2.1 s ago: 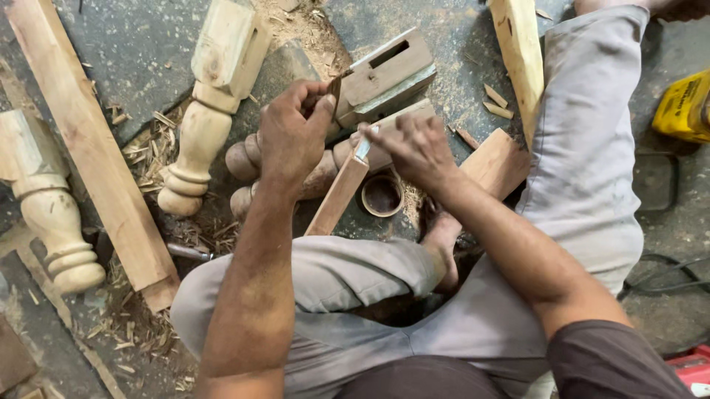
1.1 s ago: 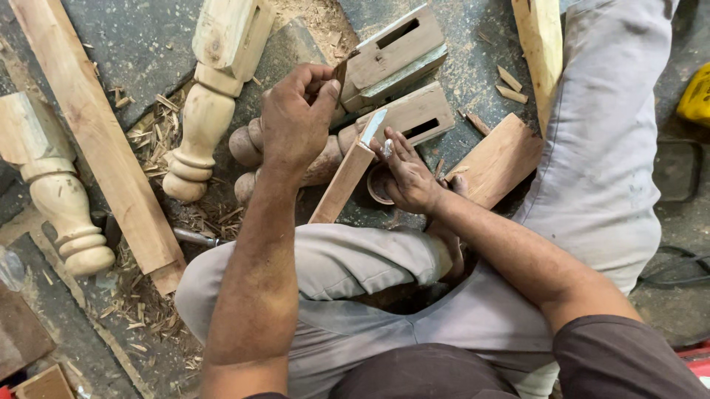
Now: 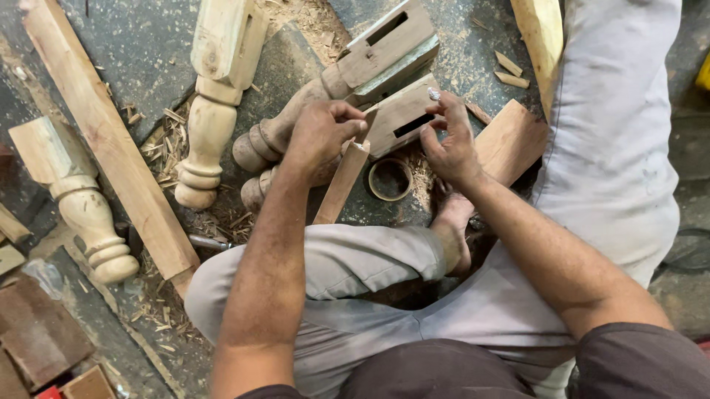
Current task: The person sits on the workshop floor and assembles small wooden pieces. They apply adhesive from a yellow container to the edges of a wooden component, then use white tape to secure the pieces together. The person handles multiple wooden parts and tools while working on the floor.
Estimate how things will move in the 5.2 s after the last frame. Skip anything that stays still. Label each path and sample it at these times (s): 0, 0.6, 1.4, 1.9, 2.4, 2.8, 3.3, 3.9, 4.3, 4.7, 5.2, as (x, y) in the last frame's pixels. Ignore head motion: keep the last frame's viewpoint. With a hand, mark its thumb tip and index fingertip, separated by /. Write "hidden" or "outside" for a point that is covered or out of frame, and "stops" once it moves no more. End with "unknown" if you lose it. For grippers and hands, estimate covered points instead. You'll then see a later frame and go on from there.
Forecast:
thin brown wood sliver: (365, 124) (363, 122) (372, 111) (391, 107) (393, 105) (375, 112) (354, 122) (350, 120) (350, 121) (351, 120) (356, 119)
reddish wooden rail with tenon: (343, 182) (341, 181) (350, 181) (374, 168) (378, 166) (349, 180) (333, 181) (328, 181) (330, 181) stops
left hand: (362, 125)/(361, 121) (357, 128)/(356, 126) (368, 124)/(365, 120) (386, 114)/(384, 111) (387, 107)/(382, 108) (372, 121)/(368, 115) (350, 125)/(346, 118) stops
right hand: (425, 126)/(434, 91) (405, 138)/(401, 111) (402, 120)/(378, 94) (421, 103)/(400, 89) (420, 105)/(397, 101) (391, 150)/(387, 114) (371, 153)/(371, 111) (362, 147)/(367, 96) (366, 143)/(370, 91) (372, 149)/(367, 107) (386, 115)/(360, 101)

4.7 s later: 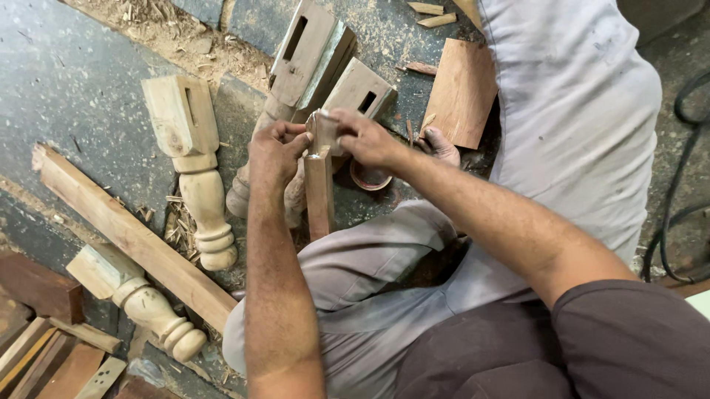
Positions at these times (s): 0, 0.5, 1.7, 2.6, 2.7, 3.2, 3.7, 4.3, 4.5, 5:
thin brown wood sliver: (311, 130) (313, 127) (319, 122) (319, 122) (319, 122) (323, 116) (332, 105) (332, 107) (328, 113) (314, 129)
reddish wooden rail with tenon: (319, 192) (321, 190) (331, 180) (330, 179) (332, 179) (339, 166) (357, 148) (356, 151) (349, 164) (324, 176)
left hand: (309, 136)/(303, 132) (311, 136)/(305, 132) (322, 124)/(318, 124) (322, 122)/(317, 122) (323, 123)/(320, 121) (313, 107)/(304, 104) (346, 108)/(331, 109) (343, 113)/(328, 115) (339, 119)/(322, 120) (333, 181)/(302, 171)
right hand: (344, 146)/(322, 110) (336, 110)/(309, 109) (353, 130)/(335, 105) (366, 116)/(351, 103) (368, 123)/(357, 102) (382, 140)/(371, 127) (385, 109)/(411, 98) (396, 68)/(412, 62) (468, 59)/(479, 48) (465, 58)/(460, 42)

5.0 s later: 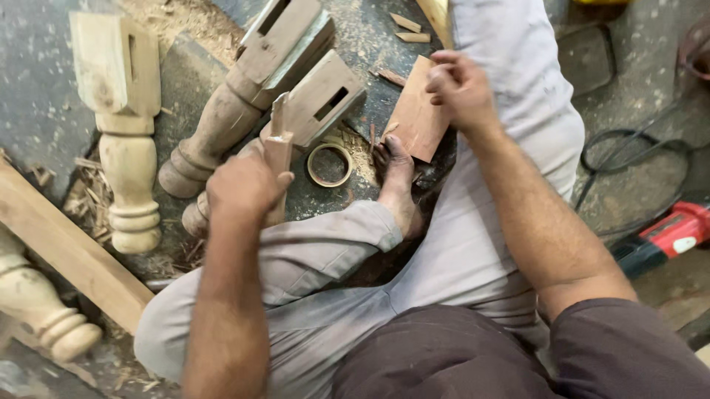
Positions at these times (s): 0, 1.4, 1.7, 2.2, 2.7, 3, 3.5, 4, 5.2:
roll of white masking tape: (330, 165) (276, 111) (345, 158) (307, 177) (366, 182) (354, 177) (370, 183) (381, 169) (380, 180)
dark rectangular container lid: (585, 61) (585, 61) (585, 61) (619, 51) outside outside outside outside outside
left hand: (286, 172)/(254, 157) (235, 129)/(263, 114) (340, 183)/(343, 169) (321, 203)/(318, 187) (377, 212)/(373, 192) (370, 206)/(363, 183) (387, 214)/(381, 188) (378, 195)/(384, 176) (387, 215)/(387, 189)
right hand: (429, 80)/(426, 64) (370, 163)/(372, 140) (358, 147)/(363, 107) (531, 84)/(538, 64) (615, 20)/(636, 18) outside outside outside (414, 182)/(417, 169)

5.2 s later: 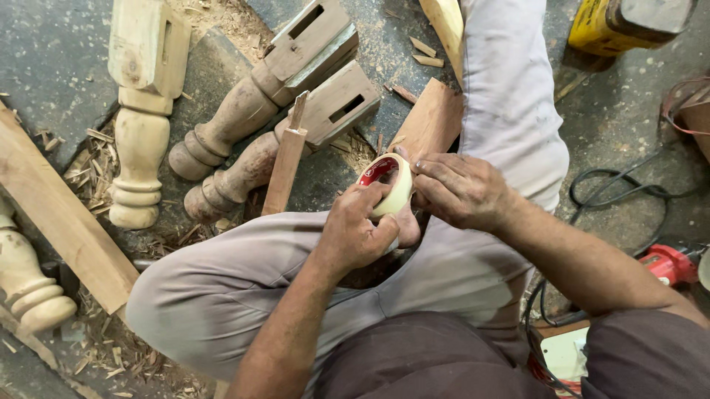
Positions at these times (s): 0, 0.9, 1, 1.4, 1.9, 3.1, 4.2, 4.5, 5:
roll of white masking tape: (385, 185) (385, 186) (384, 187) (395, 189) (392, 162) (316, 135) (339, 151) (320, 140) (315, 140)
left hand: (389, 217)/(391, 193) (393, 220)/(398, 191) (393, 220)/(398, 192) (382, 222)/(388, 199) (363, 165)/(362, 159) (267, 126)/(271, 130) (264, 125)/(268, 127) (270, 126)/(264, 128) (269, 124)/(252, 119)
right hand: (418, 190)/(422, 176) (420, 189)/(423, 184) (419, 188)/(422, 182) (452, 161)/(452, 146) (399, 183)/(401, 155) (315, 148)/(325, 124) (311, 134)/(320, 131) (308, 134)/(316, 132) (304, 136)/(314, 135)

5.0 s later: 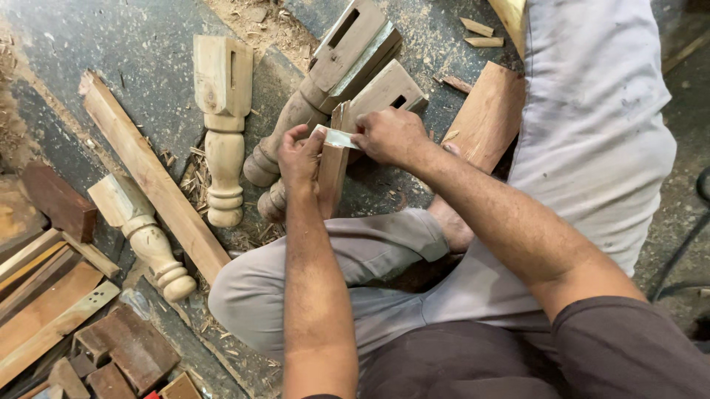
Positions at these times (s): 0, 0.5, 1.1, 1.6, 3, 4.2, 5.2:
roll of white masking tape: (364, 142) (362, 143) (360, 143) hidden (352, 166) (378, 120) (378, 121)
left hand: (322, 130)/(309, 126) (317, 127)/(319, 130) (319, 124)/(321, 128) (330, 124)/(332, 126) (329, 128)/(313, 130) (309, 98)/(282, 75) (331, 114)/(320, 106)
right hand: (352, 140)/(364, 136) (350, 139)/(362, 137) (349, 140)/(360, 137) (350, 129)/(360, 126) (344, 133)/(340, 143) (369, 130)/(363, 93) (371, 128)/(387, 110)

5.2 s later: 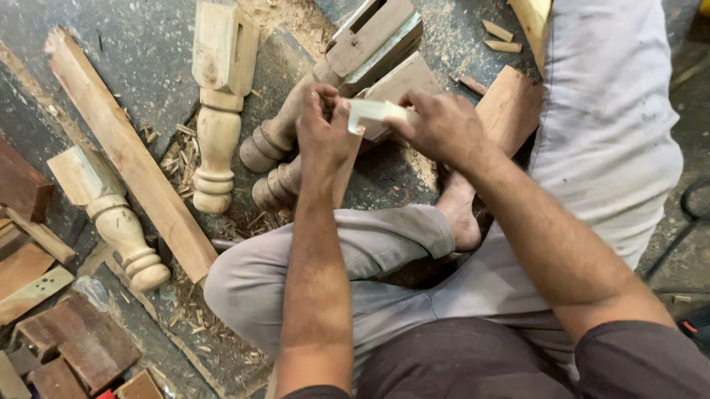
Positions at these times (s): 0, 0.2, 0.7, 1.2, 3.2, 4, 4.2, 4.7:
roll of white masking tape: (394, 115) (387, 109) (389, 112) hidden (541, 56) (504, 114) stops
reddish wooden rail with tenon: (346, 168) (346, 168) (346, 168) (343, 168) (363, 103) (365, 103) (365, 104) (358, 111)
pale yellow wooden mallet: (537, 33) (537, 33) (537, 33) (537, 33) (537, 33) (511, 37) (489, 54) (411, 92)
left hand: (344, 103)/(333, 94) (331, 94)/(320, 88) (336, 95)/(328, 90) (354, 99)/(345, 89) (354, 114)/(332, 102) stops
right hand: (388, 121)/(402, 106) (377, 114)/(396, 103) (383, 112)/(401, 98) (377, 110)/(390, 102) (473, 69)/(499, 4) (494, 47)/(518, 47) (482, 84)/(499, 58) (459, 145)/(458, 91)

